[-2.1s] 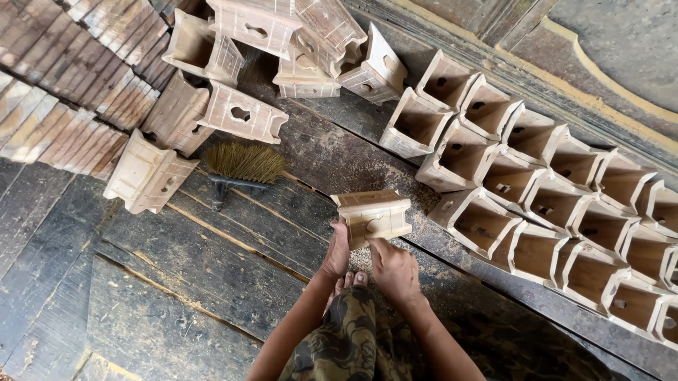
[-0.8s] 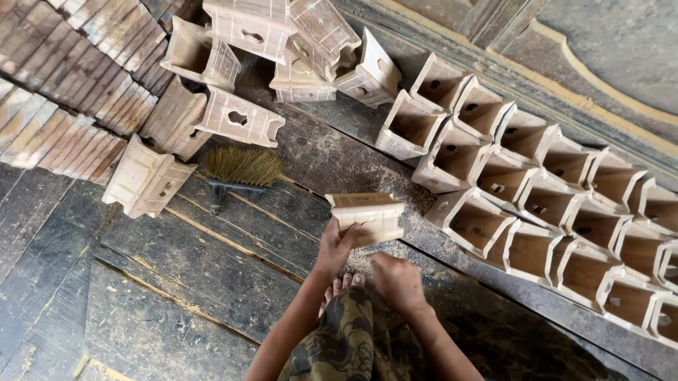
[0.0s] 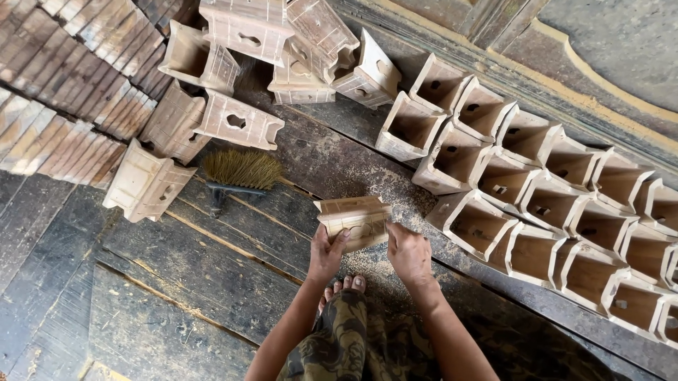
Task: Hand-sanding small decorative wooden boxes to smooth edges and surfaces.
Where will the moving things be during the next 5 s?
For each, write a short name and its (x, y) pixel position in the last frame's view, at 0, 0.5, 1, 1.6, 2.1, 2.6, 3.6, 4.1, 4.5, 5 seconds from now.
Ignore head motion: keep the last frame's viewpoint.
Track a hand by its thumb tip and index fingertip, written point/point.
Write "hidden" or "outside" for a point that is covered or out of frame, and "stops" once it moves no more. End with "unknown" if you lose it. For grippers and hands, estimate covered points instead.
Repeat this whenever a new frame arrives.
carved wooden box: (354, 221) (364, 230) (390, 260) (461, 348) (412, 269) (407, 262) (402, 257) (405, 256) (415, 266) (408, 260)
thin sanding stick: (386, 223) hidden hidden hidden (465, 283) (455, 277) (442, 280) (436, 282) (426, 279) (424, 278)
left hand: (348, 238)/(341, 236) (351, 220)/(355, 219) (368, 271)/(357, 269) (441, 373)/(451, 373) (390, 259)/(378, 273) (386, 268)/(390, 259) (374, 263)/(379, 242) (369, 267)/(389, 264) (388, 277)/(404, 265) (384, 269)/(389, 254)
right hand: (393, 232)/(385, 226) (381, 339)/(388, 319) (469, 282)/(454, 288) (479, 285)/(470, 283) (479, 285)/(473, 281) (456, 288)/(454, 277) (416, 307)/(413, 316) (439, 295)/(432, 286) (427, 292)/(420, 284) (412, 301)/(404, 296)

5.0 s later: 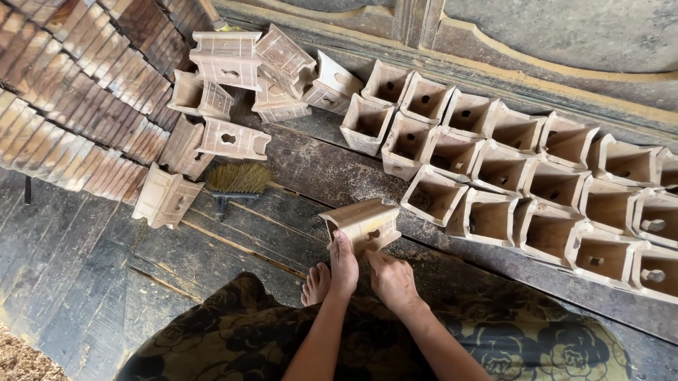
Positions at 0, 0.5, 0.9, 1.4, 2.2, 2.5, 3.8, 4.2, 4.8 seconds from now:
thin sanding stick: (368, 233) (368, 233) (364, 233) (378, 230) (400, 225) (395, 225) (393, 239) (388, 229) hidden
left hand: (337, 231)/(350, 225) (331, 225)/(344, 219) (337, 230)/(345, 222) (341, 234)/(352, 222) (361, 238)/(356, 242) (362, 235)/(358, 241) (359, 251)/(354, 247) (363, 248)/(354, 239) (353, 233)/(355, 231)
right hand: (373, 263)/(366, 260) (377, 247)/(371, 239) (364, 246)/(358, 240) (364, 263)/(354, 254) (405, 237)/(400, 227) (402, 241)/(395, 234) (398, 246)/(394, 241) (396, 242)/(390, 234) (397, 254)/(392, 252)

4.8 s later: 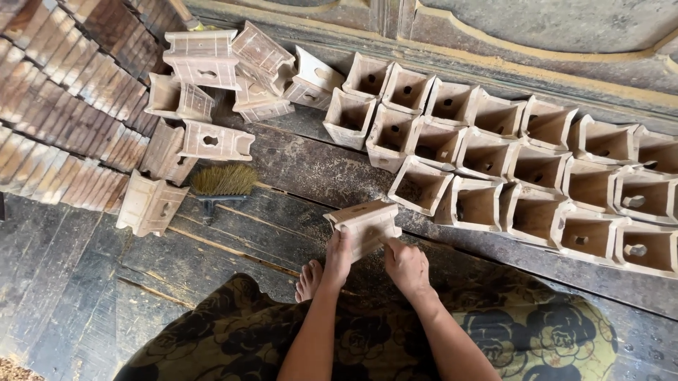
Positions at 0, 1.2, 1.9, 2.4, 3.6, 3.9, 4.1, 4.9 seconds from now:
carved wooden box: (363, 228) (368, 225) (369, 228) (361, 243) (358, 246) (349, 236) (357, 231) (363, 230)
thin sanding stick: hidden (361, 232) hidden hidden hidden hidden (395, 237) (393, 234)
left hand: (343, 228)/(345, 226) (340, 233)/(359, 234) (341, 231)/(357, 229) (334, 229)/(344, 244) (351, 253)/(349, 240) (349, 243)/(340, 240) (354, 245)/(346, 240) (361, 241)/(352, 245)
right hand: (388, 247)/(383, 245) (369, 246)/(362, 241) (366, 254)/(361, 253) (374, 295)/(364, 288) (393, 275)/(385, 271) (404, 260)/(398, 254) (406, 243)/(402, 236) (398, 244)/(394, 243)

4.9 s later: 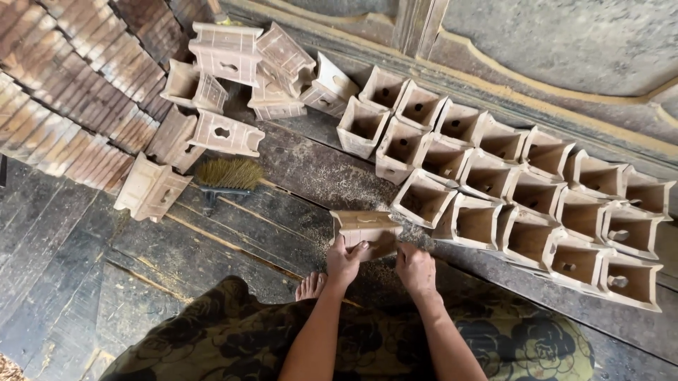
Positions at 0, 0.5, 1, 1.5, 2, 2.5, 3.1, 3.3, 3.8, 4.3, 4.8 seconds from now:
thin sanding stick: (395, 240) (389, 234) (388, 239) (373, 235) (371, 239) (370, 244) (387, 245) (393, 246) (407, 247) (400, 241) (396, 237)
left hand: (364, 243)/(354, 247) (366, 243)/(354, 238) (368, 246)/(355, 242) (351, 222)/(365, 221) (347, 228)/(355, 228) (342, 226)/(349, 229) (349, 222)/(357, 225) (337, 226)/(352, 222) (356, 244)/(349, 230) (368, 245)/(361, 239) (368, 249)/(360, 241)
right hand: (400, 250)/(395, 249) (394, 244)/(389, 236) (394, 248)/(388, 244) (382, 251)/(376, 243) (376, 250)/(371, 246) (375, 255)/(368, 252) (367, 263)/(357, 260) (379, 311)/(377, 312) (419, 252)/(410, 247) (407, 247)/(402, 241) (401, 245)/(395, 240)

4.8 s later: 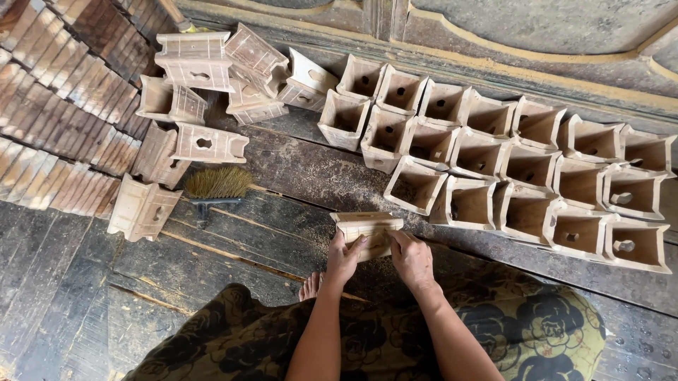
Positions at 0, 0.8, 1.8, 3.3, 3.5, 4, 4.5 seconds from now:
carved wooden box: (367, 234) (335, 212) (321, 200) (371, 175) stops
carved wooden box: (210, 144) (210, 144) (210, 144) (209, 140) (208, 139) (221, 173) (339, 241)
carved wooden box: (160, 155) (160, 155) (160, 155) (160, 155) (160, 155) (167, 163) (177, 178)
left hand: (362, 245)/(354, 238) (350, 236)/(338, 241) (324, 229)/(331, 216) (205, 139)/(157, 134) (209, 141)/(166, 133) (209, 160)/(189, 169) (325, 240)/(328, 240)
right hand: (393, 238)/(387, 234) (412, 256)/(412, 260) (405, 247)/(405, 248) (395, 242)/(396, 241) (389, 238)/(390, 237) (397, 231)/(395, 235) (402, 238)/(397, 232)

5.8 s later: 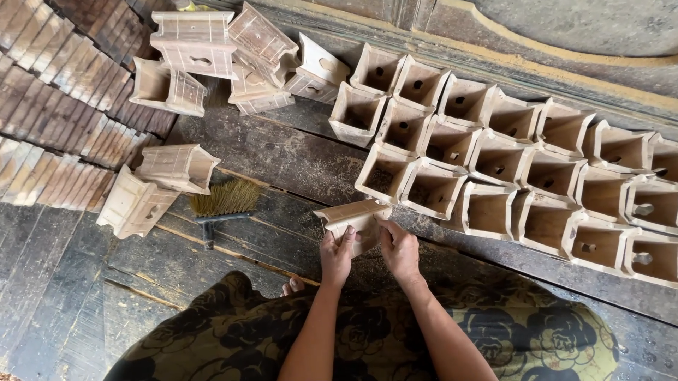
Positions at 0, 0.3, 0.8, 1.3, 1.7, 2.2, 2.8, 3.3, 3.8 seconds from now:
thin sanding stick: (377, 219) (376, 219) (379, 243) (355, 229) (356, 241) (357, 254) hidden hidden hidden
left hand: (349, 231)/(350, 235) (350, 231)/(350, 234) (351, 231)/(350, 234) (324, 226)/(347, 223) (326, 231)/(347, 225) (320, 235)/(344, 234) (323, 234)/(338, 226) (325, 231)/(346, 221) (352, 231)/(340, 241)
right hand: (385, 230)/(376, 220) (383, 230)/(376, 222) (384, 257)/(381, 255) (363, 240)/(355, 231) (360, 242)/(352, 235) (362, 270)/(359, 268) (351, 245)/(341, 239) (355, 260)/(350, 262) (384, 265)/(389, 272)

